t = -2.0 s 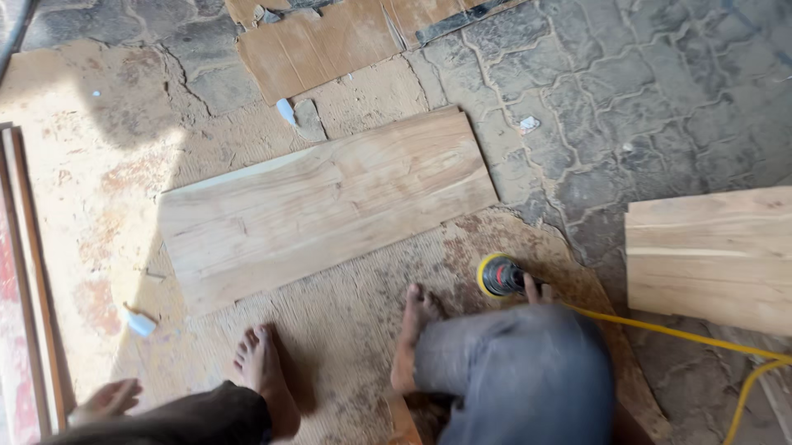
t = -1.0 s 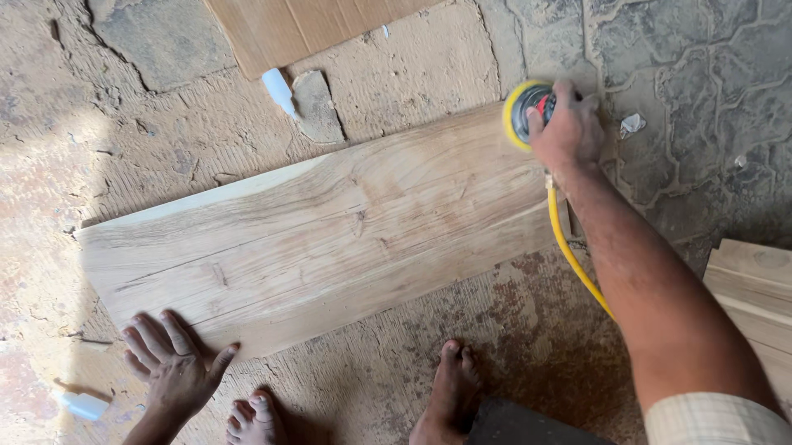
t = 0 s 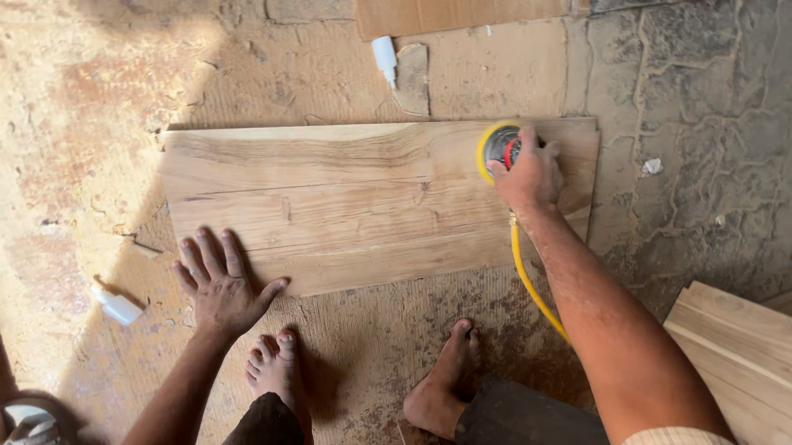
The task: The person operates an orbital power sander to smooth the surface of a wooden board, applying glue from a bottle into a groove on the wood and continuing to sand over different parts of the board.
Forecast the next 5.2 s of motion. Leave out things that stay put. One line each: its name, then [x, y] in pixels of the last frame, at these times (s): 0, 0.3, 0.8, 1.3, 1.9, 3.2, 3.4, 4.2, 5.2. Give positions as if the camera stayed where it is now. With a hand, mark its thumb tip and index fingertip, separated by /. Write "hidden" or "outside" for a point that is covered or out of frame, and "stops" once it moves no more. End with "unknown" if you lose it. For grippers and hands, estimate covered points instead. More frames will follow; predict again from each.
yellow and black orbital sander: [505, 152] [431, 152] [429, 129] [492, 143] [491, 166] [575, 180] [592, 207] [431, 211] [497, 191]
left hand: [287, 281]/[221, 230] [286, 284]/[224, 233] [288, 287]/[230, 236] [277, 288]/[221, 235] [264, 291]/[213, 246] [259, 297]/[221, 254] [258, 307]/[225, 262] [231, 292]/[206, 275] [225, 295]/[208, 277]
right hand: [482, 167]/[513, 131] [419, 159]/[441, 129] [426, 139]/[445, 110] [492, 147]/[514, 122] [495, 172]/[514, 152] [580, 185]/[602, 174] [586, 206]/[606, 194] [431, 219]/[449, 196] [482, 196]/[504, 182]

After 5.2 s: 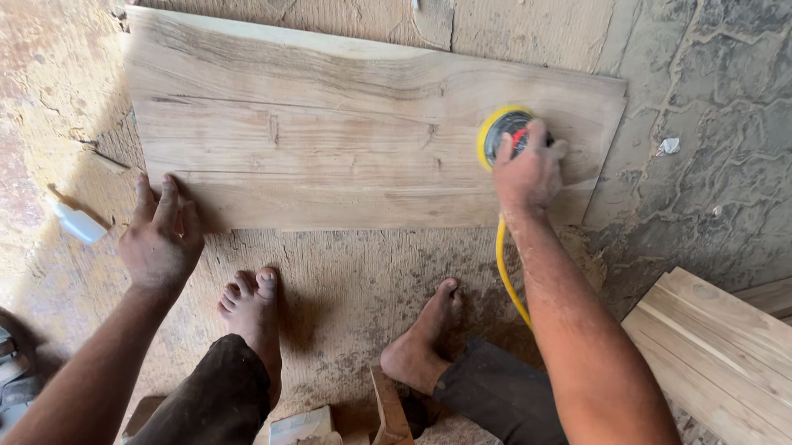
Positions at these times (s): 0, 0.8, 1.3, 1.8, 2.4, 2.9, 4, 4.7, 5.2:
yellow and black orbital sander: [510, 138] [584, 191] [583, 197] [514, 177] [470, 197] [391, 194] [168, 203] outside [56, 140]
left hand: [186, 199]/[166, 174] [198, 190]/[178, 169] [200, 194]/[184, 173] [196, 198]/[175, 173] [177, 196]/[161, 169] [235, 221]/[221, 186] [187, 246]/[158, 188] outside [10, 181]/[0, 130]
right hand: [493, 141]/[519, 129] [579, 186]/[602, 185] [590, 187]/[612, 188] [514, 176]/[537, 169] [459, 219]/[485, 193] [379, 219]/[401, 183] [174, 240]/[190, 182] [39, 192]/[10, 140] [67, 170]/[44, 118]

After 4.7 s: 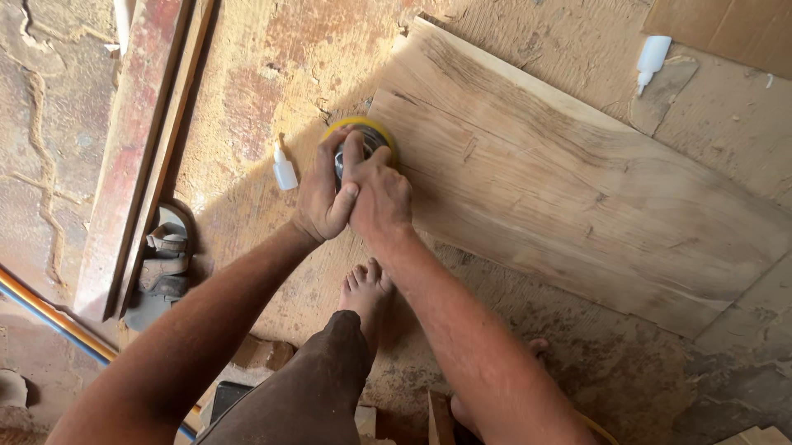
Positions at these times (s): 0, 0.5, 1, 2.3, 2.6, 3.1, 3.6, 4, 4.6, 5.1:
yellow and black orbital sander: [359, 150] [400, 151] [597, 217] [718, 238] [592, 214] [555, 230] [687, 300] [687, 299] [691, 306] [677, 301]
small white glue bottle: [283, 171] [283, 171] [283, 171] [305, 198] [309, 194] [406, 197] [399, 191] [421, 194] [476, 214] [514, 228]
left hand: [360, 188]/[346, 132] [379, 175]/[376, 131] [425, 227]/[392, 169] [324, 212]/[304, 214] [338, 207]/[322, 210] [413, 214]/[404, 200] [414, 201]/[401, 217] [434, 203]/[415, 224] [494, 224]/[472, 242] [534, 240]/[510, 251]
right hand: [356, 178]/[369, 137] [380, 170]/[394, 129] [580, 227]/[627, 209] [702, 229]/[763, 222] [572, 223]/[622, 201] [540, 242]/[580, 228] [686, 309]/[730, 311] [685, 304]/[731, 308] [688, 308]/[734, 312] [658, 305]/[719, 305]

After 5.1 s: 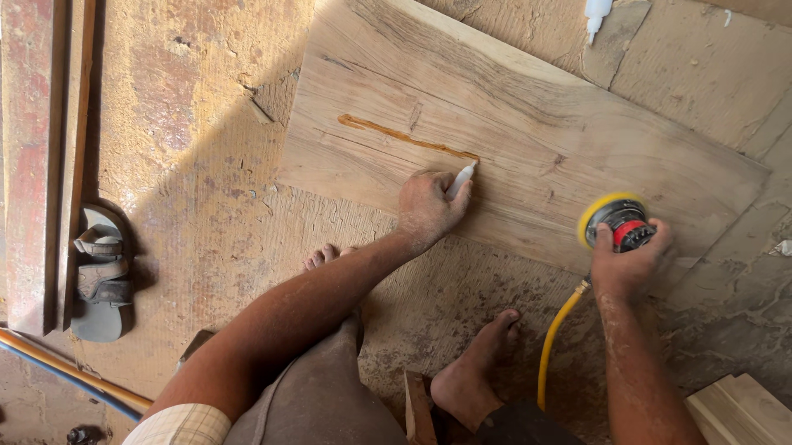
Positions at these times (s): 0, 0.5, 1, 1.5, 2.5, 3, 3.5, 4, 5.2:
yellow and black orbital sander: [616, 225] [396, 159] [360, 155] [387, 157] [455, 179] [479, 180] [509, 186] [571, 171] [656, 206]
small white glue bottle: [460, 182] [271, 147] [350, 195] [375, 195] [440, 208] [463, 209] [489, 212] [478, 207] [467, 151]
left hand: [466, 184]/[446, 199] [280, 155]/[276, 146] [363, 200]/[346, 164] [387, 202]/[370, 157] [451, 219]/[444, 176] [472, 221]/[467, 179] [497, 225]/[496, 181] [481, 225]/[464, 219] [475, 148]/[473, 172]
right hand: [600, 232]/[653, 221] [390, 194]/[408, 139] [360, 195]/[364, 138] [385, 199]/[398, 141] [448, 222]/[467, 166] [468, 222]/[494, 169] [492, 224]/[526, 174] [547, 192]/[598, 153] [642, 215]/[696, 203]

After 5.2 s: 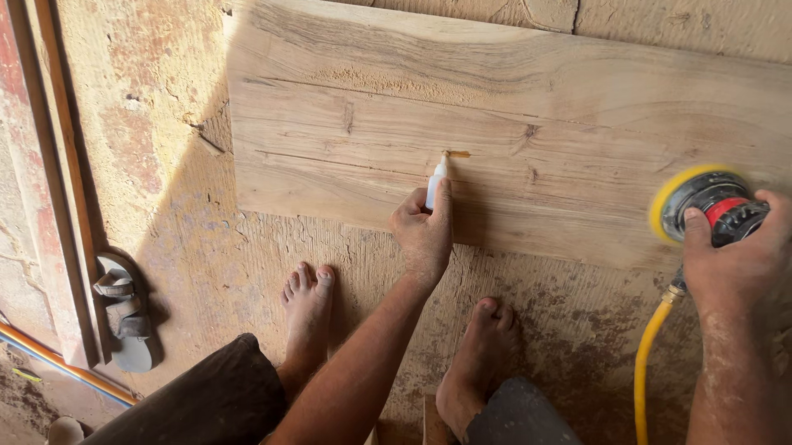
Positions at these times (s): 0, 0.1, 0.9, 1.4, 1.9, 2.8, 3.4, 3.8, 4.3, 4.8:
yellow and black orbital sander: [708, 209] [701, 212] [709, 241] [710, 238] [506, 163] [496, 166] [542, 173] [567, 175] [610, 193] [620, 194]
small white glue bottle: [437, 185] [445, 186] [545, 204] [546, 209] [461, 210] [472, 207] [517, 213] [543, 215] [577, 225] [587, 223]
left hand: [444, 182]/[450, 206] [452, 183]/[455, 211] [556, 205]/[539, 226] [556, 212]/[541, 232] [482, 205]/[470, 204] [495, 204]/[480, 165] [543, 209]/[529, 170] [569, 213]/[557, 176] [605, 227]/[597, 189] [614, 226]/[606, 196]
right hand: [689, 222]/[769, 199] [684, 225]/[757, 205] [689, 249]/[761, 231] [691, 244]/[765, 225] [499, 196]/[517, 148] [491, 202]/[502, 157] [535, 207]/[553, 163] [563, 212]/[584, 166] [599, 225]/[629, 186] [609, 224]/[640, 182]

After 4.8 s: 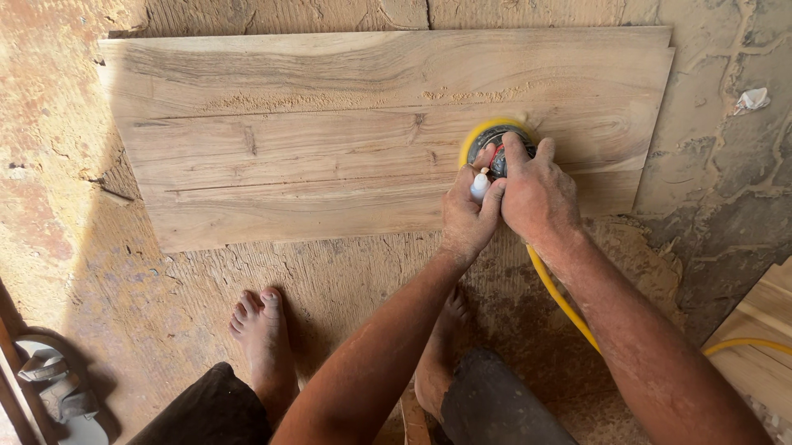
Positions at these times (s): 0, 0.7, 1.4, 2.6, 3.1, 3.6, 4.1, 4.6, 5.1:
yellow and black orbital sander: [497, 152] [630, 176] [633, 180] [650, 165] [572, 88] [614, 93] [662, 94] [686, 74] [659, 67]
small white glue bottle: [480, 185] [522, 167] [551, 154] [531, 158] [464, 162] [463, 158] [464, 158] [472, 156] [475, 155]
left hand: [501, 181]/[488, 157] [529, 171]/[515, 174] [560, 155]/[540, 174] [533, 165]/[521, 162] [469, 171]/[464, 155] [469, 168]/[463, 157] [470, 167]/[467, 159] [477, 166]/[473, 152] [481, 166]/[475, 153]
right hand: [497, 181]/[509, 137] [618, 182]/[674, 157] [618, 189]/[674, 163] [633, 169]/[681, 149] [546, 99]/[590, 61] [593, 101]/[642, 65] [647, 97]/[701, 65] [674, 82]/[737, 45] [632, 88]/[688, 44]

